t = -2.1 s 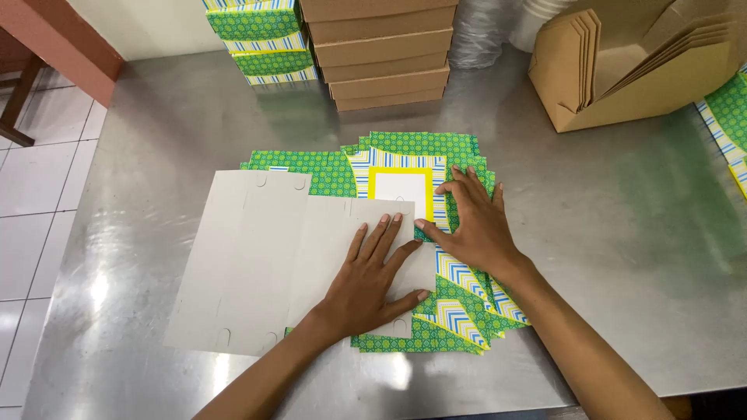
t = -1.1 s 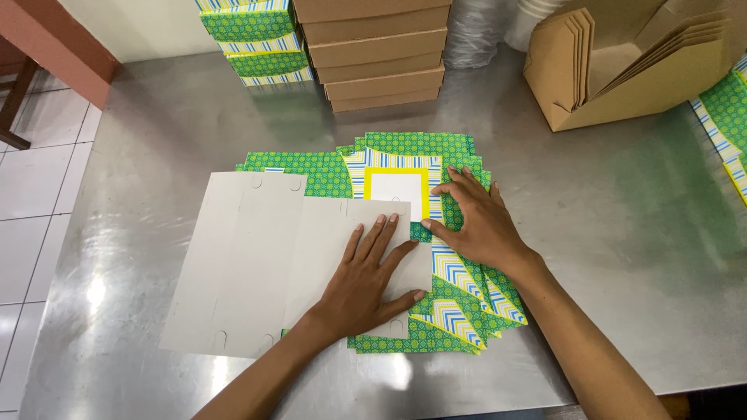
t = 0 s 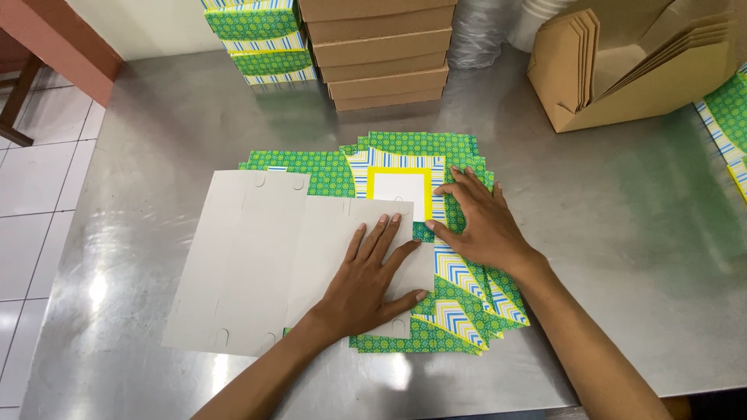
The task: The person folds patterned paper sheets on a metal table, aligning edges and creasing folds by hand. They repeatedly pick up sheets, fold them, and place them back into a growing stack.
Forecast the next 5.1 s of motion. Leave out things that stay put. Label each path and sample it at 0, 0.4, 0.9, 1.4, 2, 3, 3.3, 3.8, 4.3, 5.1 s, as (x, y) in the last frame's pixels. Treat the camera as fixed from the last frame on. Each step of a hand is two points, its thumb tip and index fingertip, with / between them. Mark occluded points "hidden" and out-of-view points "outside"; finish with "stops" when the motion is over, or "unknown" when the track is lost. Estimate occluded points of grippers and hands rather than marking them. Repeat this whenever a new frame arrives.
green patterned box blank with grey back: (299, 265) (300, 266) (300, 264) (299, 268) (293, 276) (306, 290) (306, 288) (311, 285) stops
left hand: (427, 294)/(421, 242) (423, 287)/(421, 243) (412, 278)/(417, 241) (412, 277)/(417, 238) (407, 268)/(406, 222) (393, 260)/(395, 212) (402, 279)/(410, 223) (419, 302)/(413, 232) (419, 301)/(408, 226) (422, 328)/(409, 226)
right hand: (432, 224)/(435, 192) (428, 257)/(422, 222) (426, 332)/(418, 304) (433, 326)/(418, 316) (420, 324)/(429, 270) (418, 307)/(408, 275) (415, 302)/(407, 279) (429, 232)/(422, 211) (418, 235)/(415, 193) (414, 292)/(409, 202)

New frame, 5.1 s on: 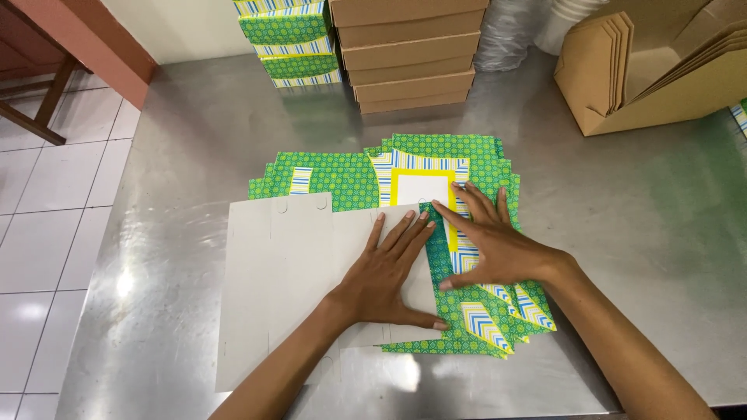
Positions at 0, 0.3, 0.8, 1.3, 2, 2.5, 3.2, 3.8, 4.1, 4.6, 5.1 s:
left hand: (446, 330)/(433, 228) (447, 331)/(434, 227) (447, 331)/(434, 228) (446, 331)/(435, 229) (447, 332)/(435, 230) (447, 331)/(434, 228) (449, 330)/(433, 223) (448, 327)/(428, 216) (447, 322)/(423, 213) (446, 314)/(422, 213) (444, 309)/(436, 234)
right hand: (438, 294)/(433, 204) (443, 227)/(438, 202) (445, 242)/(441, 204) (445, 301)/(436, 203) (443, 222)/(439, 202) (445, 272)/(441, 204) (442, 274)/(433, 218) (455, 275)/(436, 258) (457, 273)/(452, 266) (456, 252)/(454, 250) (445, 248)/(440, 249)

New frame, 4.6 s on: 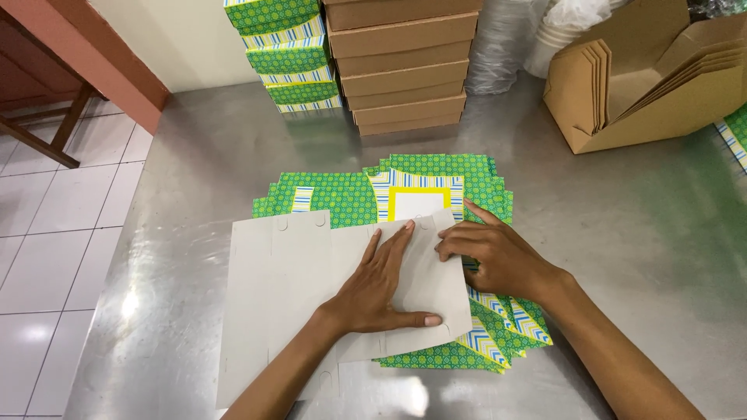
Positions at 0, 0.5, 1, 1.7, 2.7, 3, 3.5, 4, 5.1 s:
green patterned box blank with grey back: (335, 297) (333, 296) (333, 294) (333, 294) (347, 286) (350, 286) (346, 284) (351, 287) (351, 290)
left hand: (440, 326)/(417, 229) (439, 322)/(430, 249) (437, 319)/(428, 251) (411, 294)/(407, 239) (380, 273)/(392, 233) (393, 287)/(402, 248) (380, 279)/(391, 243) (397, 288)/(402, 254) (382, 310)/(416, 252)
right hand: (450, 266)/(448, 265) (440, 263)/(435, 264) (439, 265)/(436, 265) (437, 266)/(432, 255) (446, 250)/(447, 236) (449, 246)/(442, 242) (452, 238)/(445, 234) (437, 240)/(433, 242) (452, 230)/(448, 217)

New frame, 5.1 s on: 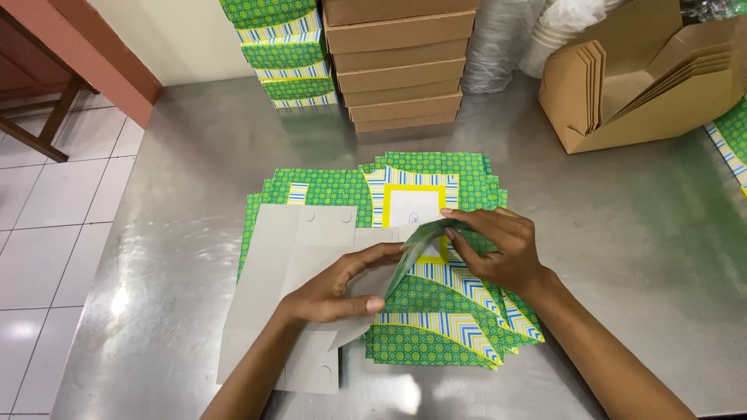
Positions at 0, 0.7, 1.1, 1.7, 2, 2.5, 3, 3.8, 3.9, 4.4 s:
green patterned box blank with grey back: (347, 287) (342, 237) (358, 203) (367, 256) (360, 256) (357, 257) stops
left hand: (378, 307)/(413, 249) (109, 244)/(279, 217) (164, 204)/(259, 173) (410, 276)/(398, 224) (433, 306)/(424, 243) (440, 321)/(438, 260) (440, 322)/(437, 260) (441, 323)/(438, 261) (440, 322)/(438, 260) (439, 311)/(422, 236)
right hand: (448, 228)/(444, 215) (500, 200)/(497, 193) (500, 181)/(501, 173) (461, 226)/(455, 200) (456, 232)/(442, 218) (440, 206)/(444, 192) (441, 219)/(450, 190) (444, 227)/(452, 196) (442, 214)/(453, 188) (441, 244)/(449, 210)

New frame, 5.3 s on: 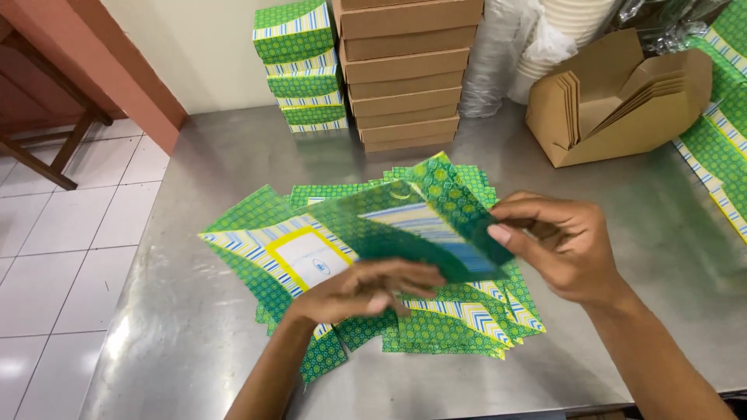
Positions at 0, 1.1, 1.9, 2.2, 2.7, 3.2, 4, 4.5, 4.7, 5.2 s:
green patterned box blank with grey back: (356, 251) (368, 217) (368, 253) stops
left hand: (383, 305)/(433, 276) (249, 185)/(270, 205) (441, 310)/(435, 262) (446, 297)/(434, 264) (435, 276)/(432, 260) (431, 273)/(429, 258) (414, 266)/(413, 238) (412, 261)/(406, 232) stops
right hand: (496, 233)/(489, 221) (504, 238)/(500, 242) (484, 250)/(476, 257) (485, 251)/(475, 258) (491, 254)/(473, 262) (487, 259)/(470, 264) (435, 327)/(424, 277) (421, 318)/(409, 280) (448, 315)/(436, 269) (456, 312)/(439, 273)

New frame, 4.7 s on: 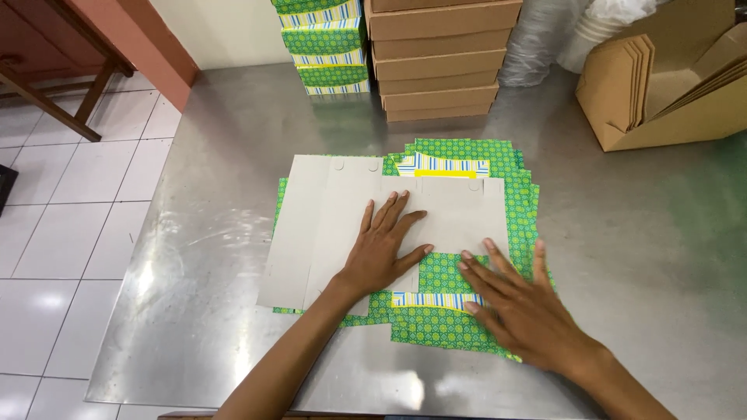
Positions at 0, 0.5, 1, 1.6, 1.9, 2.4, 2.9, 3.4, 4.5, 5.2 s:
green patterned box blank with grey back: (379, 234) (379, 234) (379, 234) (381, 234) (380, 234) (373, 264) stops
left hand: (429, 249)/(426, 216) (431, 249)/(427, 215) (430, 248)/(427, 214) (434, 247)/(428, 214) (432, 248)/(427, 215) (423, 242)/(419, 212) (448, 274)/(447, 250) (455, 283)/(458, 255) (453, 274)/(456, 255) (454, 272)/(457, 255)
right hand: (466, 311)/(457, 260) (475, 309)/(459, 265) (434, 299)/(419, 261) (482, 266)/(485, 215) (442, 268)/(464, 202) (451, 238)/(449, 215) (477, 230)/(478, 228) (488, 246)/(492, 219) (464, 242)/(483, 211) (473, 249)/(483, 211)

